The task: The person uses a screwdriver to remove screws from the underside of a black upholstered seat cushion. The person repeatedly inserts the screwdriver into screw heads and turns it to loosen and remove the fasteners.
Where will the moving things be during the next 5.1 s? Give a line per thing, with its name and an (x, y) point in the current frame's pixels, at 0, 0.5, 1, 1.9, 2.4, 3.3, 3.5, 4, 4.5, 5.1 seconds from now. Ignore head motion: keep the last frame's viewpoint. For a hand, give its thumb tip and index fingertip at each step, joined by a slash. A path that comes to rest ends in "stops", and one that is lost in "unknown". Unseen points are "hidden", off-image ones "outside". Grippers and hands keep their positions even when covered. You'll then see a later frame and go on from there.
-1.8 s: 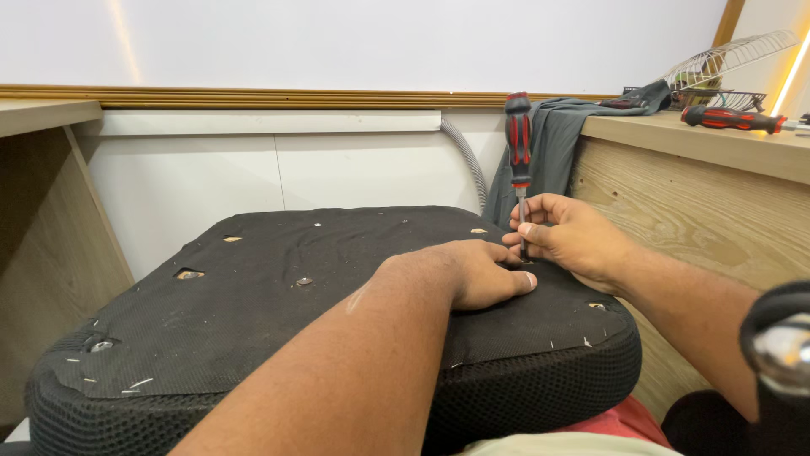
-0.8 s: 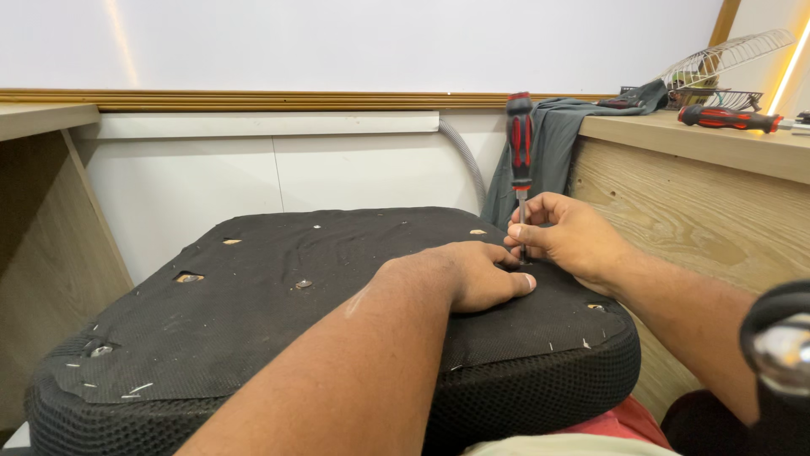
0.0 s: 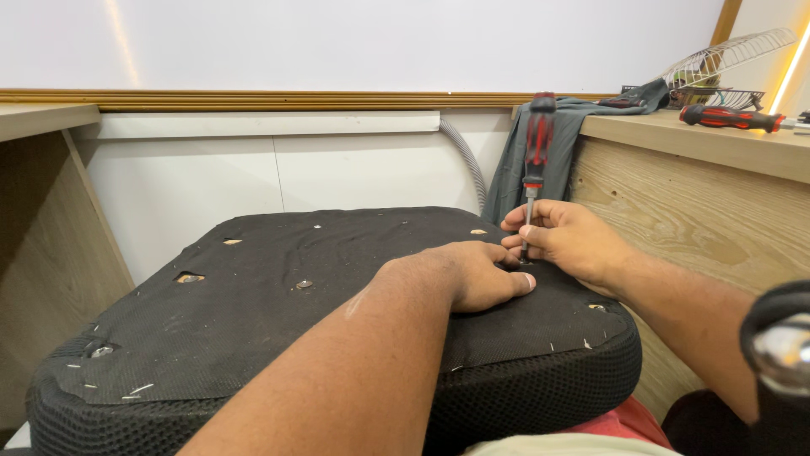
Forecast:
red and black screwdriver: (535, 160) (538, 160) (520, 159) (534, 161) (530, 161) (546, 162) (531, 161) (544, 161) (518, 163) (549, 164)

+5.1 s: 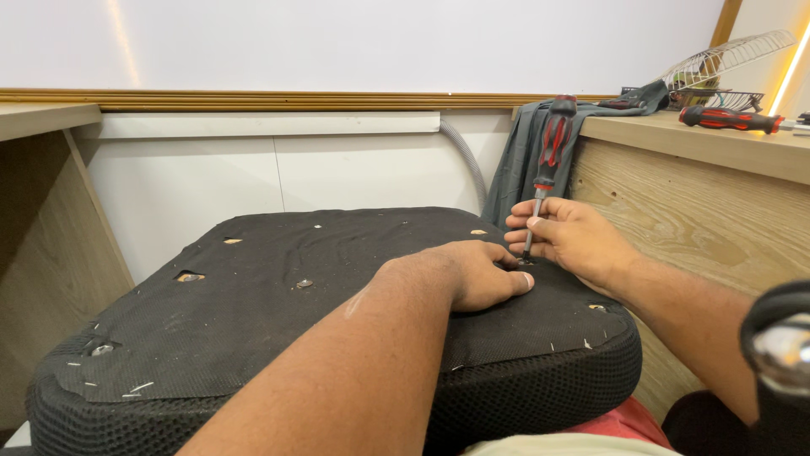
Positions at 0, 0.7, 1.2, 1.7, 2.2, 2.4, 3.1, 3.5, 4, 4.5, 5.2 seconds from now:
red and black screwdriver: (549, 162) (531, 160) (524, 161) (559, 164) (543, 159) (552, 163) (544, 161) (532, 160) (525, 157) (502, 218) (463, 232)
right hand: (531, 216)/(515, 213) (522, 216)/(513, 217) (517, 221)/(517, 222) (531, 223)/(519, 226) (519, 226)/(522, 232) (533, 214)/(520, 222) (527, 221)/(519, 224) (521, 227)/(516, 226) (524, 222)/(511, 226) (520, 230)/(521, 233) (511, 256)/(494, 233)

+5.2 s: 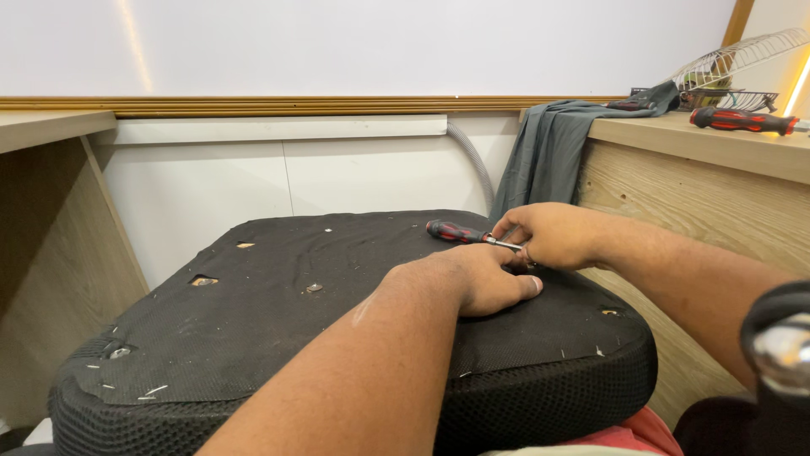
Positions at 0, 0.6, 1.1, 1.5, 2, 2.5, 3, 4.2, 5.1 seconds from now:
red and black screwdriver: (468, 236) (463, 185) (502, 196) (497, 189) (497, 190) (503, 190) (504, 182) (477, 173) (488, 174)
black upholstered seat cushion: (349, 322) (364, 325) (390, 308) (385, 312) stops
left hand: (536, 290)/(525, 264) (478, 282)/(488, 256) (445, 266)/(437, 247) (426, 264)/(425, 260) (465, 271)/(472, 257) (475, 272)/(486, 259) (463, 285)/(461, 283) (465, 282)/(454, 282) (462, 280)/(441, 269)
right hand: (517, 260)/(500, 236) (504, 211)/(487, 189) (486, 219)/(481, 212) (482, 226)/(479, 201) (483, 230)/(480, 209) (484, 230)/(487, 212) (489, 230)/(486, 200) (466, 235)/(457, 226) (474, 231)/(457, 227)

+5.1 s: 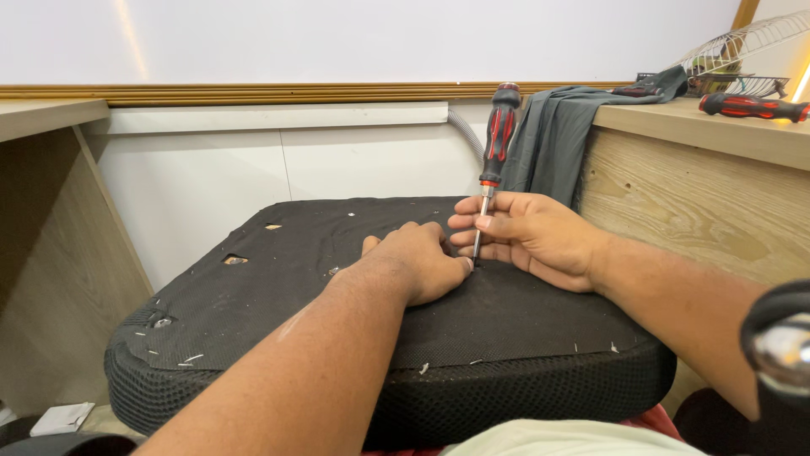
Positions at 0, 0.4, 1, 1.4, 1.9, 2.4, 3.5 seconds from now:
red and black screwdriver: (494, 157) (483, 156) (471, 155) (478, 155) (479, 152) (495, 161) (487, 153)
left hand: (466, 269)/(445, 257) (460, 267)/(443, 252) (464, 263)/(447, 253) (465, 262)/(443, 252) (463, 267)/(447, 252) (470, 268)/(453, 250) (320, 181)/(323, 174)
right hand: (479, 217)/(461, 213) (476, 219)/(466, 216) (469, 224)/(456, 217) (472, 224)/(461, 217) (469, 230)/(467, 222) (478, 223)/(462, 216) (468, 231)/(464, 226)

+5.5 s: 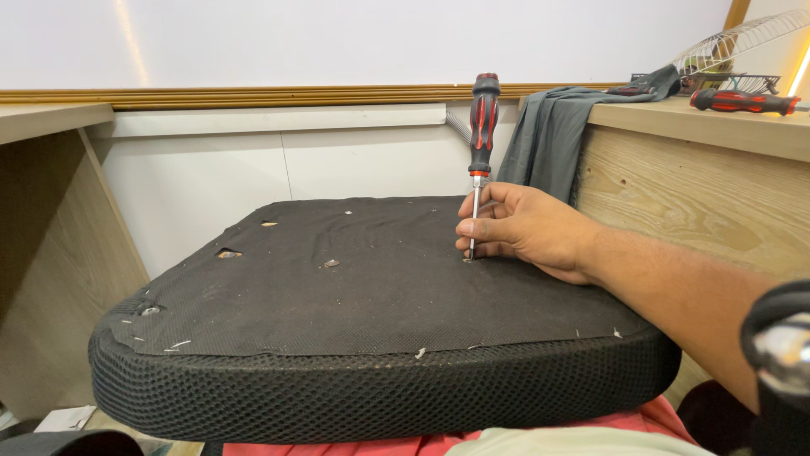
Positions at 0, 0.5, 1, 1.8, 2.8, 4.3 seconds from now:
red and black screwdriver: (481, 149) (479, 145) (484, 153) (485, 152) (462, 153) (478, 163)
right hand: (464, 224)/(461, 216) (466, 219)/(459, 213) (465, 221)/(461, 218) (472, 204)/(461, 205) (464, 222)/(457, 219) (477, 225)/(465, 227)

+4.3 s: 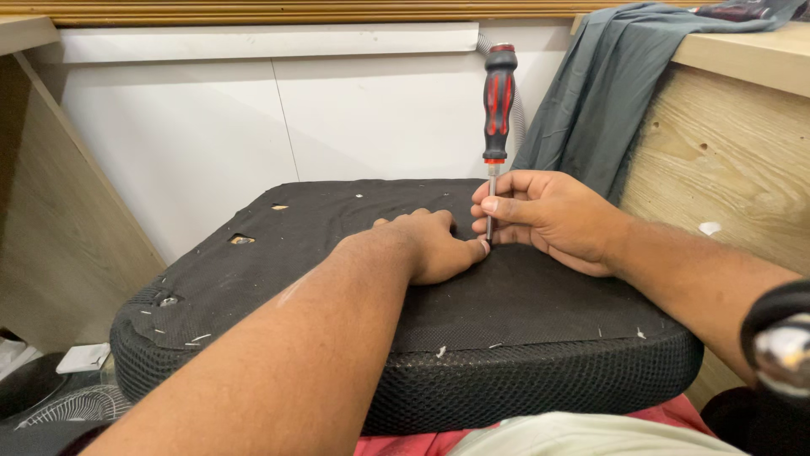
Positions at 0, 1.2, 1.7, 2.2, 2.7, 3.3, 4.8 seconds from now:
red and black screwdriver: (496, 129) (484, 126) (492, 129) (495, 129) (492, 132) (497, 129) (511, 117)
left hand: (485, 249)/(450, 232) (483, 246)/(448, 226) (484, 246)/(446, 225) (449, 244)/(448, 225) (455, 250)/(452, 229) (441, 246)/(444, 224) (482, 242)/(466, 240)
right hand: (491, 200)/(477, 201) (482, 205)/(473, 198) (488, 202)/(474, 200) (485, 199)/(476, 195) (484, 204)/(478, 204) (480, 204)/(478, 202) (485, 183)/(479, 185)

